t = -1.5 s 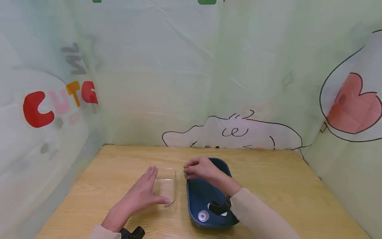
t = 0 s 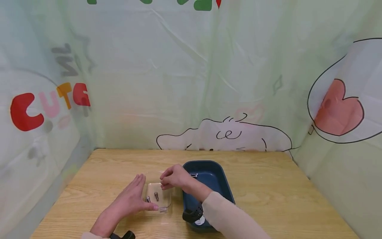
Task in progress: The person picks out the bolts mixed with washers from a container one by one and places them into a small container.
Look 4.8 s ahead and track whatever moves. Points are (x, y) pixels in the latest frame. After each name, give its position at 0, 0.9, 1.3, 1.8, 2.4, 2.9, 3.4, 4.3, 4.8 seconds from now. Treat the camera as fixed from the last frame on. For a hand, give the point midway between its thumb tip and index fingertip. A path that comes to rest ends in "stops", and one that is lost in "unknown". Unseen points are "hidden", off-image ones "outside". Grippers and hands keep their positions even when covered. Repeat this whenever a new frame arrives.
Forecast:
right hand: (169, 180) (184, 170) (190, 168) (199, 168) (206, 173) (207, 174) stops

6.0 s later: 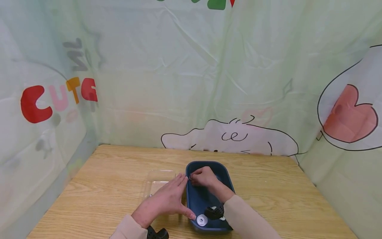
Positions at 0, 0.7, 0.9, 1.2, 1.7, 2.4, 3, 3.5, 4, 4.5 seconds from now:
silver bolt: (191, 179) (193, 179) (192, 178) (191, 177) hidden hidden (190, 178) (189, 172) (180, 173) (170, 178)
right hand: (200, 176) (204, 175) (202, 174) (200, 173) (198, 175) (197, 174) (199, 171) (198, 167) (188, 168) (178, 173)

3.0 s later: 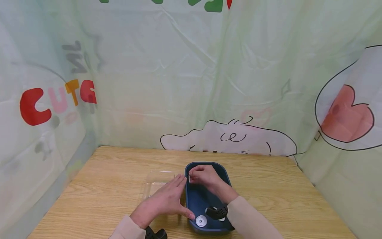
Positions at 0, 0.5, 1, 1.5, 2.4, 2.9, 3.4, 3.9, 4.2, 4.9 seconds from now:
silver bolt: (189, 179) (188, 173) (179, 174) (169, 179) (166, 186) (154, 198) (154, 198) hidden hidden hidden
left hand: (200, 194) (194, 190) (182, 186) (171, 185) unknown
right hand: (198, 172) (197, 167) (187, 169) (177, 174) (173, 179) (175, 178) (186, 171) (200, 169) (208, 170) (211, 174)

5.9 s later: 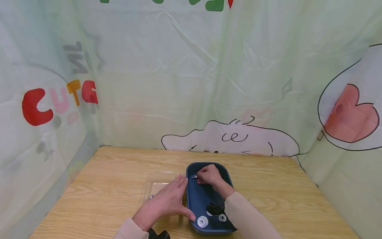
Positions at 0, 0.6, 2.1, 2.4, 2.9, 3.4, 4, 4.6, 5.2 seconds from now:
silver bolt: (194, 177) (191, 179) (190, 183) (191, 180) (190, 175) (180, 175) (166, 185) (163, 186) (158, 197)
right hand: (206, 174) (201, 176) (198, 177) (199, 175) (198, 170) (188, 171) (174, 179) (175, 180) (178, 177)

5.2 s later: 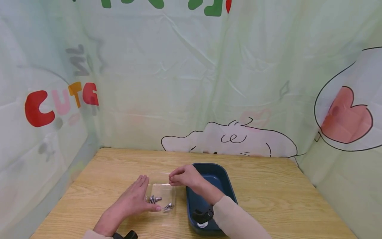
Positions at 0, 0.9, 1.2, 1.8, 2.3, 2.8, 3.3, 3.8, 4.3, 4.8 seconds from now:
right hand: (178, 177) (189, 172) (196, 169) (208, 171) (209, 174) (207, 175) (203, 177) (199, 179) (198, 181) (198, 177)

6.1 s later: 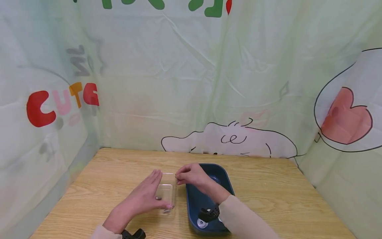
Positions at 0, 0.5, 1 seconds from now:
silver bolt: (177, 181) (168, 185) (162, 190)
left hand: (176, 187) (167, 190) (164, 192)
right hand: (185, 175) (176, 180) (170, 185)

